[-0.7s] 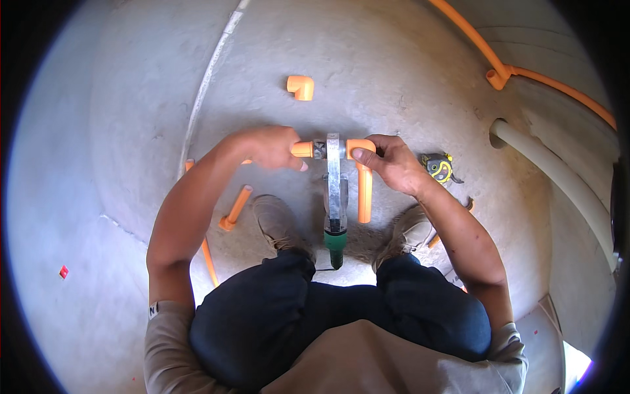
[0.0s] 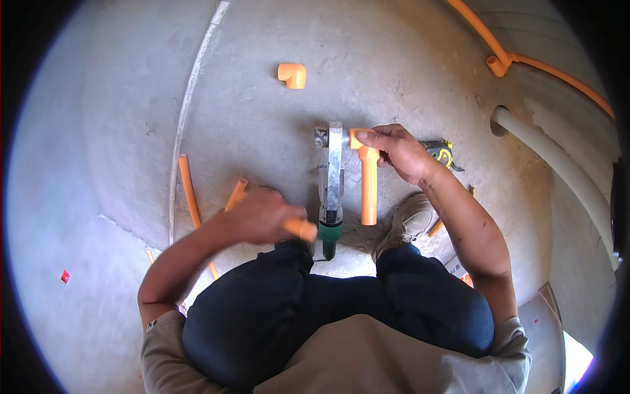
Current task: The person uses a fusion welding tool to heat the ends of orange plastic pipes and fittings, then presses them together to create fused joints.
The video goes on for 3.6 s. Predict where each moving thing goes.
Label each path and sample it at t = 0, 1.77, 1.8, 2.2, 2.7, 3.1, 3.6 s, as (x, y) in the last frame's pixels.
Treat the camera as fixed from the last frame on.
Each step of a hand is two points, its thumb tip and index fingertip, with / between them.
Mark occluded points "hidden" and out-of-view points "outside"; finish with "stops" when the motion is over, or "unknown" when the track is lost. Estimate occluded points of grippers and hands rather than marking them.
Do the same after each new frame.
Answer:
orange pipe with elbow and ridged tip: (294, 227) (326, 216) (326, 218) (331, 225) (347, 235) (359, 239) (368, 243)
orange elbow fitting with short pipe stub: (369, 168) (398, 262) (395, 265) (386, 279) (385, 284) (387, 288) (392, 290)
left hand: (287, 229)/(301, 218) (340, 215)/(320, 209) (340, 217)/(320, 211) (320, 223)/(310, 219) (330, 237)/(323, 233) (335, 242)/(330, 237) (342, 247)/(341, 237)
right hand: (357, 131)/(354, 143) (395, 246)/(384, 221) (395, 248)/(383, 224) (374, 274)/(375, 236) (369, 280)/(382, 242) (373, 281)/(384, 248) (381, 281)/(396, 252)

